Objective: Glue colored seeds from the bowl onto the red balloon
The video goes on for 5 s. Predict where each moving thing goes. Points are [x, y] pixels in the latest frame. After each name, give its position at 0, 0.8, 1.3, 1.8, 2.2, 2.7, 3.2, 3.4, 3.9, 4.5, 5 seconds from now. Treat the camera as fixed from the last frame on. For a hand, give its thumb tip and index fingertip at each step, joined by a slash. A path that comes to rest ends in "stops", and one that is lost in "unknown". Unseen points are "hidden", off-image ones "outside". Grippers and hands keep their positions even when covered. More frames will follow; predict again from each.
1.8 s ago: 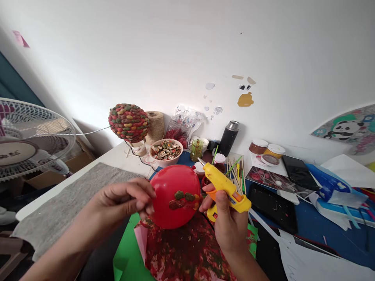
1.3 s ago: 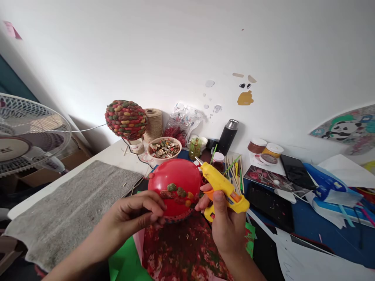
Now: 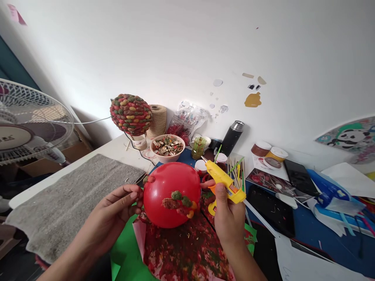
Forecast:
yellow hot glue gun: [221, 180] [225, 183] [229, 184] [226, 186] [229, 185] [230, 186] [244, 181] [243, 178] [240, 178] [245, 178] [237, 183]
reddish painted seed shell: [141, 190] [133, 169] [183, 131] [190, 130] [194, 136] [201, 145] [213, 168] hidden hidden hidden [200, 152]
left hand: [140, 194]/[137, 190] [135, 173]/[127, 166] [185, 136]/[180, 125] [193, 131]/[190, 120] [198, 140]/[191, 126] [207, 145]/[200, 137] [217, 169]/[212, 162] [222, 194]/[226, 193] [217, 201]/[224, 206] [221, 215]/[229, 217] [204, 153]/[199, 144]
right hand: [218, 181]/[203, 185] [219, 184]/[206, 187] [224, 186]/[209, 188] [218, 188]/[204, 189] [225, 186]/[207, 187] [229, 187]/[207, 192] [254, 180]/[219, 196] [250, 179]/[219, 188] [244, 178]/[217, 177] [252, 177]/[218, 179] [239, 183]/[210, 185]

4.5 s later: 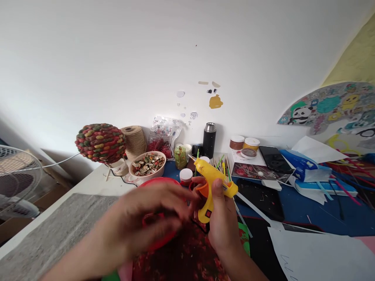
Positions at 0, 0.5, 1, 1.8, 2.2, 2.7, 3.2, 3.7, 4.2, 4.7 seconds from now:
yellow hot glue gun: [213, 177] [205, 184] [202, 187] stops
reddish painted seed shell: hidden [166, 164] [169, 167] [170, 170] [171, 170] [170, 170] [170, 170] [168, 168] stops
left hand: [184, 224]/[190, 224] [168, 164]/[165, 156] [173, 167]/[168, 162] [176, 172]/[170, 167] [177, 173]/[171, 167] [176, 173]/[170, 168] [176, 172]/[169, 167] [174, 170]/[167, 165] [170, 168]/[165, 163] [170, 167]/[164, 163]
right hand: [214, 175]/[192, 185] [202, 185]/[184, 194] [195, 189]/[182, 203] [195, 189]/[186, 205] [194, 189]/[187, 206] [195, 188]/[188, 207] stops

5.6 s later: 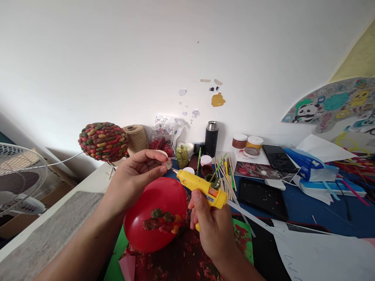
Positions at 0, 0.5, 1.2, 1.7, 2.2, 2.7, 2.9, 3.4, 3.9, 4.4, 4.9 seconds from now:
reddish painted seed shell: [168, 164] [166, 163] [131, 199] [145, 209] [147, 211] [146, 208] [146, 209] [145, 212] stops
left hand: [171, 166]/[164, 160] [166, 164]/[159, 158] [130, 199]/[134, 198] [137, 207]/[146, 210] [135, 209]/[150, 212] [137, 208]/[152, 206] [138, 207]/[150, 209] [138, 210]/[149, 212] [137, 209]/[148, 210] [136, 210]/[147, 213] [137, 212]/[148, 211]
right hand: [194, 188]/[190, 209] [192, 188]/[188, 210] [194, 182]/[186, 197] [193, 183]/[184, 196] [192, 182]/[183, 195] [190, 183]/[182, 196] [190, 183]/[183, 197] [190, 184]/[182, 196] stops

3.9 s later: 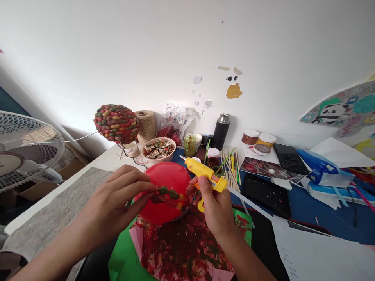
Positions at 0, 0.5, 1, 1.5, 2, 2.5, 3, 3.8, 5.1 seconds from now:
yellow hot glue gun: [204, 174] [204, 174] [203, 175] [203, 175] [212, 173] [214, 173] [210, 173] [206, 175] [205, 176]
left hand: [150, 188]/[159, 191] [149, 189]/[158, 193] [149, 191]/[159, 191] [148, 191]/[158, 192] [139, 144]/[137, 143] [166, 148]/[171, 145] [162, 147]/[165, 148] [162, 157]/[170, 150] [160, 156]/[160, 155]
right hand: [200, 173]/[189, 184] [199, 174]/[188, 184] [198, 174]/[188, 183] [198, 174]/[187, 184] [207, 172]/[195, 182] [210, 172]/[198, 180] [206, 171]/[193, 183] [199, 175]/[189, 187] [199, 176]/[190, 189]

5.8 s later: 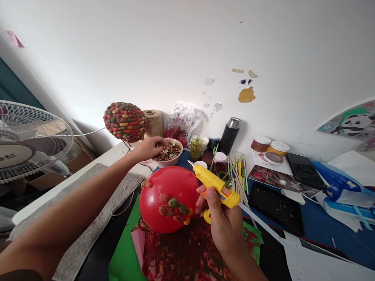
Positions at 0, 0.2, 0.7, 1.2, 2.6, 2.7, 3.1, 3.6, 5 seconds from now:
yellow hot glue gun: [214, 185] [215, 185] [221, 182] [229, 184] [238, 180] [237, 179] [240, 181] [245, 179] [226, 185]
green painted seed shell: [166, 146] [163, 141] [185, 169] hidden [210, 214] [210, 216] [217, 237] [184, 150] [195, 157]
left hand: [164, 149]/[167, 148] [164, 143]/[164, 143] [180, 169]/[179, 169] [204, 190]/[202, 190] [204, 214]/[220, 213] [204, 215]/[220, 213] [210, 238]/[227, 245] [187, 154]/[182, 150] [198, 159]/[194, 155]
right hand: [208, 184]/[197, 197] [207, 185]/[196, 195] [212, 183]/[201, 192] [208, 182]/[207, 188] [241, 182]/[213, 182] [240, 181]/[212, 182] [244, 179]/[215, 183] [250, 181]/[216, 183] [223, 183]/[204, 199]

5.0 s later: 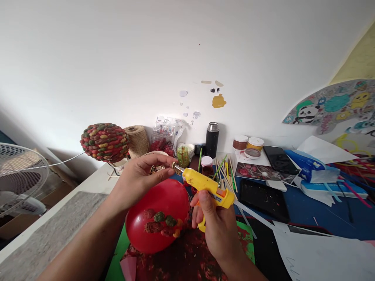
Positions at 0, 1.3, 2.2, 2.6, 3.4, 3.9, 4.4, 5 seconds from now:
right hand: [200, 186]/[190, 206] [202, 182]/[195, 207] [200, 183]/[195, 209] [200, 183]/[196, 209] [200, 183]/[198, 214] [199, 182]/[196, 214] [199, 182]/[198, 213] [198, 184]/[198, 220]

